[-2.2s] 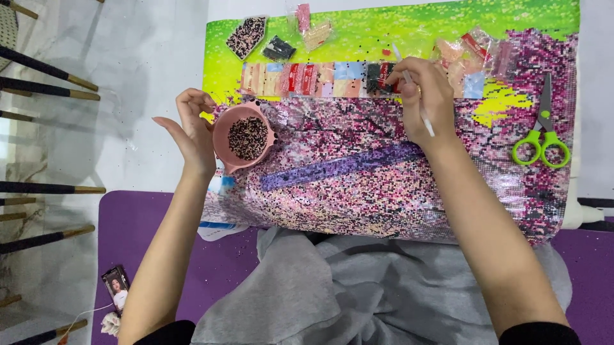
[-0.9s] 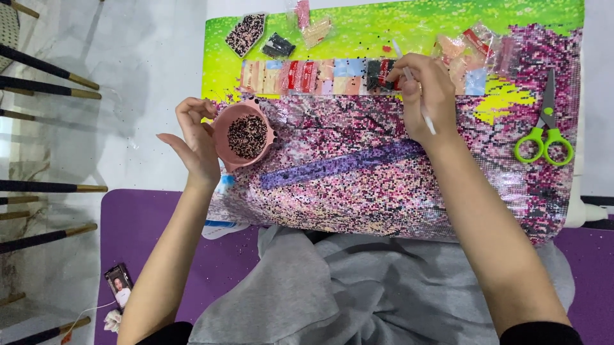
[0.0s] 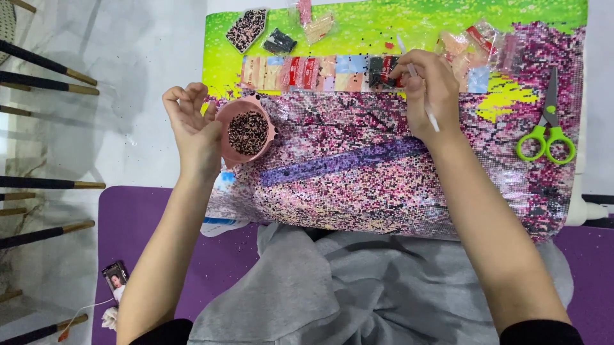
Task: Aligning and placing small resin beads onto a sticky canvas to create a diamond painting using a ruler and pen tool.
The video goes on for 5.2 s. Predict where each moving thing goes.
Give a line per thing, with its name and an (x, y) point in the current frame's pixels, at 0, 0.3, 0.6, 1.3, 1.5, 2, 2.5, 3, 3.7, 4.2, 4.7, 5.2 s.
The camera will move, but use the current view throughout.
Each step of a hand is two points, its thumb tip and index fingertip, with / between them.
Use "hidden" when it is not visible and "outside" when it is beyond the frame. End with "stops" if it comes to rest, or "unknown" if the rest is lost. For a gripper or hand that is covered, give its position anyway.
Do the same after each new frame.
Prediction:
white diamond painting pen: (418, 84) (417, 84) (417, 84) (417, 84) (418, 84) (416, 86) (414, 85) (414, 85) (415, 85) (415, 85) (416, 86) (387, 86)
left hand: (217, 132)/(188, 101) (221, 133)/(193, 99) (221, 131)/(191, 96) (335, 168)/(337, 130) (356, 184)/(338, 133) (354, 160)/(331, 114) (367, 152)/(346, 101) (371, 159)/(356, 105) (355, 162)/(336, 109) (360, 172)/(342, 117) (364, 183)/(345, 118) (368, 163)/(346, 116)
right hand: (413, 77)/(399, 61) (411, 78)/(398, 62) (412, 79)/(397, 62) (410, 78)/(396, 63) (410, 78)/(397, 64) (409, 79)/(395, 65) (408, 80)/(393, 66) (407, 81)/(392, 67) (407, 80)/(393, 65) (408, 81)/(394, 66) (416, 84)/(403, 59) (382, 81)/(378, 70)

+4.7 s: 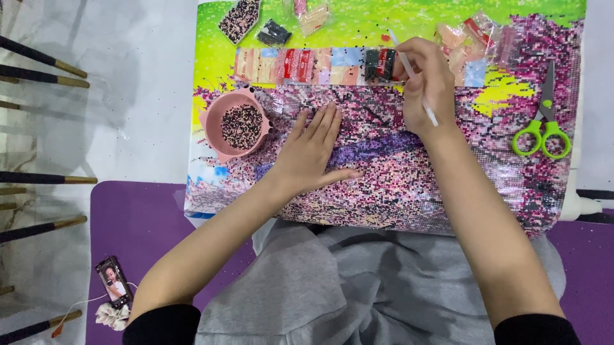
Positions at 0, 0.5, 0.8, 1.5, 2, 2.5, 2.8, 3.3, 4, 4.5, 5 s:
white diamond painting pen: (413, 78) (382, 79) (380, 80) (380, 63) (379, 73) (379, 72) (379, 72) (380, 72) (381, 73) (382, 73) (383, 78)
left hand: (359, 178)/(340, 111) (363, 157)/(341, 109) (360, 146)/(341, 95) (365, 151)/(343, 94) (367, 151)/(343, 94) (365, 154)/(352, 99) (364, 154)/(349, 100) (366, 154)/(351, 98) (366, 152)/(352, 99) (367, 155)/(353, 99) (372, 154)/(352, 100)
right hand: (413, 76)/(399, 50) (378, 73)/(374, 61) (380, 73)/(369, 61) (387, 66)/(377, 41) (384, 68)/(374, 51) (384, 68)/(375, 51) (384, 69)/(374, 52) (383, 70)/(375, 52) (385, 69)/(377, 51) (386, 70)/(377, 52) (377, 71)/(374, 56)

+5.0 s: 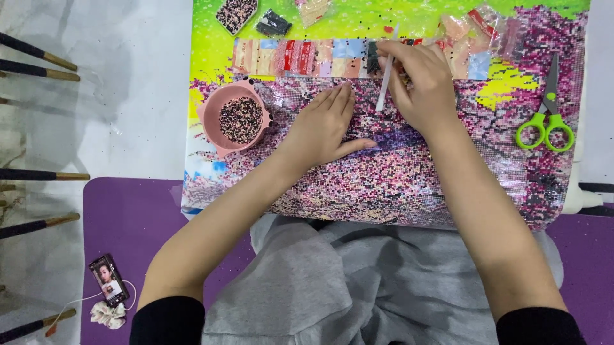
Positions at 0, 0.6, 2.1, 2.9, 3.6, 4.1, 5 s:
left hand: (374, 147)/(354, 93) (371, 142)/(355, 90) (359, 144)/(355, 93) (367, 154)/(354, 93) (359, 139)/(354, 91) (354, 137)/(354, 94) (368, 152)/(350, 95)

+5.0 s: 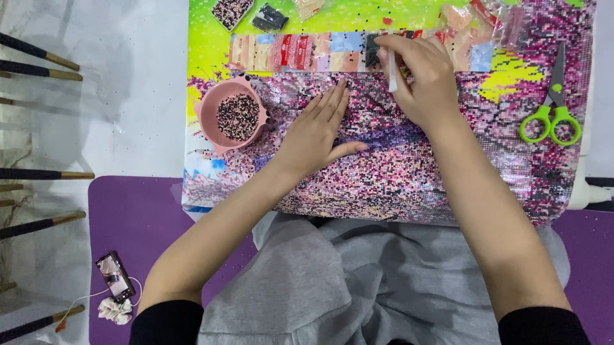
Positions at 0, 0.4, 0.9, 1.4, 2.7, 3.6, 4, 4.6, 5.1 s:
left hand: (367, 148)/(348, 90) (358, 135)/(350, 89) (346, 124)/(350, 90) (357, 133)/(349, 90) (362, 141)/(350, 91) (321, 118)/(323, 89) (240, 99)/(245, 93) (241, 108)/(243, 105) (232, 112)/(241, 108)

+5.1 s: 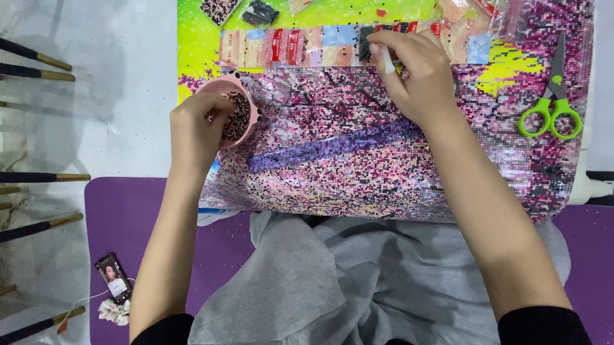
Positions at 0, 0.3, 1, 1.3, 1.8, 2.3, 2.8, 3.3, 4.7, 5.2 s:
left hand: (223, 111)/(232, 107) (219, 106)/(232, 98) (227, 110)/(233, 89) (227, 108)/(232, 94) (226, 109)/(228, 93) (216, 107)/(209, 80) (196, 97)/(213, 107) (333, 150)/(321, 108) (353, 155)/(337, 97) (353, 155)/(340, 100)

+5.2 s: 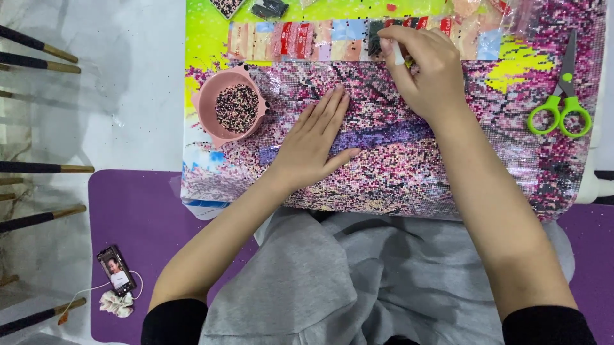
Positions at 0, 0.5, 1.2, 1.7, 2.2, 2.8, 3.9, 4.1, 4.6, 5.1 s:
left hand: (359, 151)/(347, 95) (360, 150)/(341, 92) (360, 151)/(338, 93) (360, 147)/(335, 89) (361, 153)/(337, 90) (303, 101)/(315, 72) (209, 63)/(217, 108) (201, 65)/(214, 92) (200, 69)/(216, 79) (226, 80)/(236, 82)

